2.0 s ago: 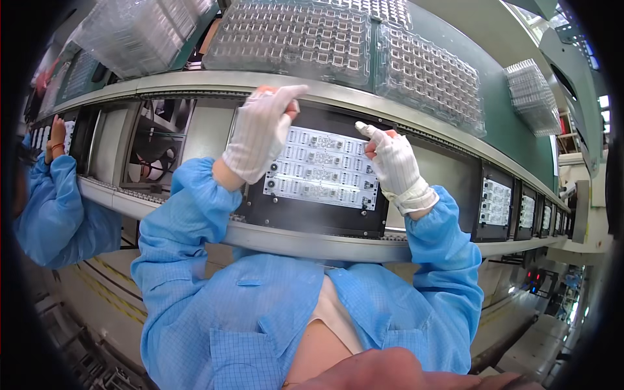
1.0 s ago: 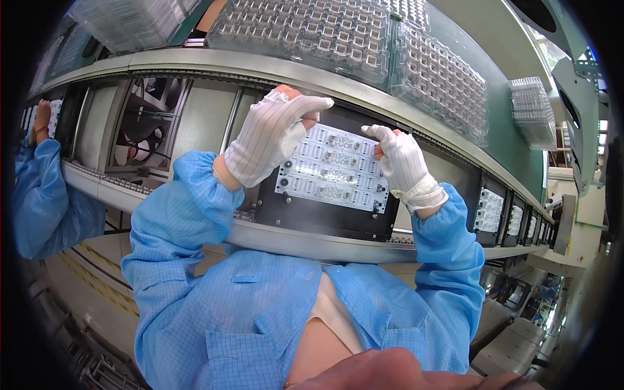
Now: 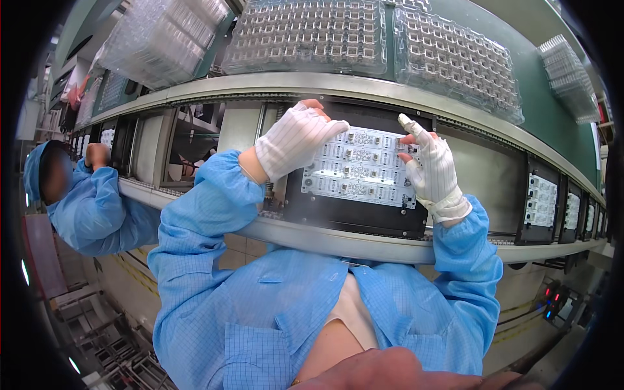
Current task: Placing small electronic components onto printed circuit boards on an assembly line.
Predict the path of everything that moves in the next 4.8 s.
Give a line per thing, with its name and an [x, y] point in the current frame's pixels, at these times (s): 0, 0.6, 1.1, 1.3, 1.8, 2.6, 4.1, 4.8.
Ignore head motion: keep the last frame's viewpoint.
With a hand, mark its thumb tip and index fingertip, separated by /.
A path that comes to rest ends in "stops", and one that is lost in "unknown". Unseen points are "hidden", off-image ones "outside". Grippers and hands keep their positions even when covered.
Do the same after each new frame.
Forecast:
left hand: [324, 136]/[342, 127] [324, 138]/[342, 128] [327, 136]/[347, 129] [322, 145]/[337, 136] [333, 60]/[344, 47] [323, 155]/[342, 143] [313, 143]/[324, 131] [302, 53]/[314, 44]
right hand: [408, 158]/[403, 120] [410, 160]/[402, 125] [409, 163]/[399, 127] [412, 144]/[407, 112] [422, 75]/[410, 56] [429, 148]/[427, 121] [411, 163]/[388, 137] [431, 120]/[418, 87]

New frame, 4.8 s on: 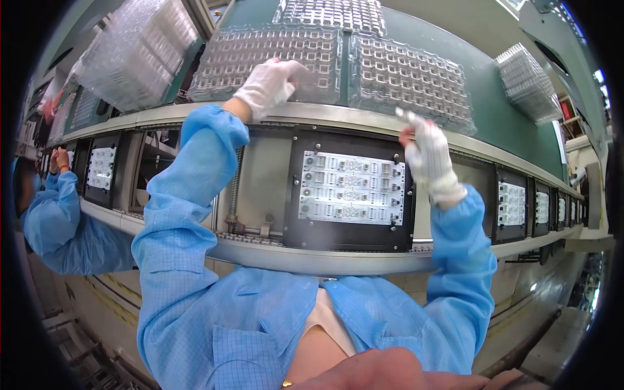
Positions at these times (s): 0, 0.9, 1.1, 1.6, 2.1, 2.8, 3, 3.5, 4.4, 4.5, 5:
small metal electronic component: hidden [400, 132] [407, 142] [388, 135] [383, 139] hidden hidden hidden hidden hidden hidden
left hand: [288, 80]/[301, 71] [316, 194]/[336, 183] [316, 194]/[336, 183] [298, 183]/[320, 169] [301, 184]/[318, 173] [312, 163]/[324, 152] [309, 159]/[322, 148] [356, 84]/[364, 75] [318, 176]/[338, 159] [316, 182]/[336, 166] [310, 189]/[329, 176]
right hand: [412, 143]/[401, 114] [407, 136]/[400, 112] [409, 147]/[413, 126] [388, 141]/[396, 126] [385, 143]/[393, 128] [385, 185]/[367, 164] [383, 184]/[367, 166] [396, 163]/[385, 141] [398, 69]/[390, 52] [398, 68]/[397, 59] [406, 103]/[401, 83]

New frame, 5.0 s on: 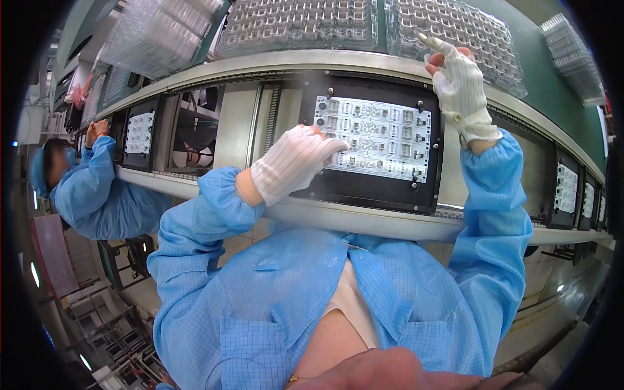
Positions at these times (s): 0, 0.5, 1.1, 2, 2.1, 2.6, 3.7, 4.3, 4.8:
left hand: [323, 162]/[344, 147] [323, 162]/[341, 153] [323, 167]/[340, 156] [320, 130]/[338, 114] [325, 126]/[343, 111] [342, 126]/[362, 114] [354, 162]/[371, 154] [327, 163]/[352, 135] [297, 141]/[330, 116]
right hand: [438, 65]/[427, 40] [426, 130]/[414, 99] [418, 179]/[396, 146] [414, 185]/[389, 159] [413, 186]/[390, 161] [414, 134]/[403, 109] [423, 174]/[407, 149] [435, 178]/[414, 157] [411, 80]/[381, 54]

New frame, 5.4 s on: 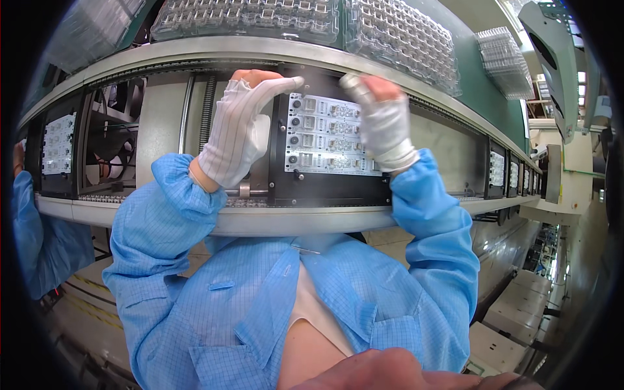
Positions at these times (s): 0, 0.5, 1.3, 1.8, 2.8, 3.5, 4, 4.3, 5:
black carrier with white circuit board panel: [337, 136] [337, 136] [337, 136] [337, 136] [363, 142] [410, 148] [439, 158] stops
black carrier with white circuit board panel: [59, 144] [59, 144] [59, 144] [59, 144] [59, 144] [63, 149] [80, 144] [125, 138] [260, 138]
left hand: [248, 119]/[295, 82] [268, 123]/[290, 89] [278, 126]/[304, 105] [297, 135]/[309, 117] [299, 135]/[310, 127] [82, 174]/[63, 151] [102, 173]/[88, 146] [165, 180]/[153, 141] [215, 30]/[234, 11]
right hand: [372, 102]/[353, 73] [382, 110]/[366, 74] [341, 63]/[318, 33] [338, 54]/[308, 28] [414, 146]/[425, 124] [448, 161]/[457, 137] [446, 109]/[451, 87] [421, 72]/[413, 50] [382, 103]/[366, 75]

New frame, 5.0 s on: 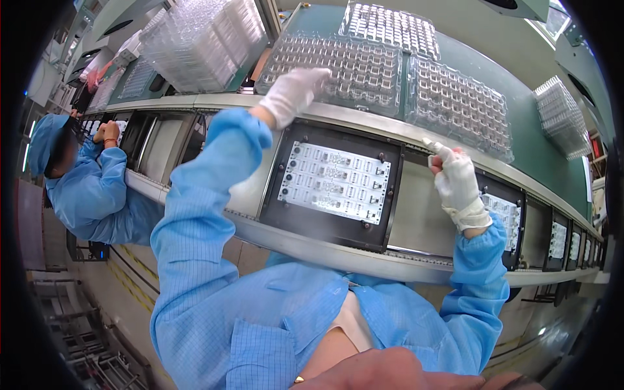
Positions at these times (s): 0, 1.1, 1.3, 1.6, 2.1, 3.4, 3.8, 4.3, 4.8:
left hand: [312, 89]/[327, 75] [309, 158]/[328, 146] [308, 156]/[330, 147] [310, 156]/[331, 148] [313, 155]/[331, 149] [311, 159]/[320, 151] [331, 92]/[339, 84] [327, 121]/[341, 111] [312, 173]/[326, 166]
right hand: [443, 167]/[429, 141] [398, 168]/[396, 144] [398, 171]/[397, 147] [397, 172]/[396, 148] [390, 174]/[388, 149] [384, 173]/[362, 150] [386, 176]/[370, 151] [436, 106]/[432, 90] [420, 125]/[411, 100]

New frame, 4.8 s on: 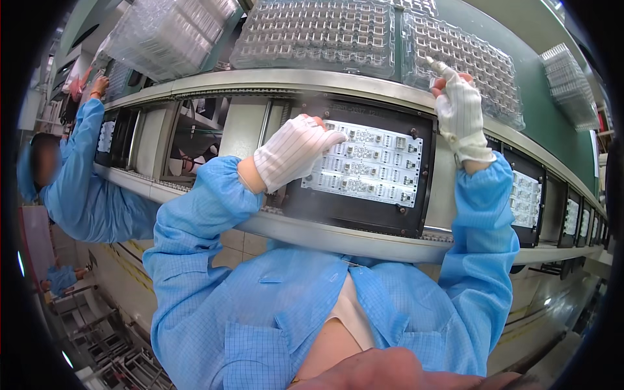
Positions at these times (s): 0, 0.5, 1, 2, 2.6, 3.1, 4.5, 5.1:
left hand: [325, 148]/[341, 138] [322, 148]/[341, 137] [325, 150]/[340, 141] [307, 128]/[317, 118] [329, 40]/[340, 33] [330, 138]/[346, 129] [325, 163]/[338, 147] [311, 144]/[323, 130]
right hand: [445, 89]/[434, 61] [422, 129]/[416, 99] [417, 151]/[405, 114] [412, 162]/[386, 131] [430, 137]/[414, 106] [456, 82]/[447, 58] [409, 182]/[397, 149] [407, 177]/[386, 148]

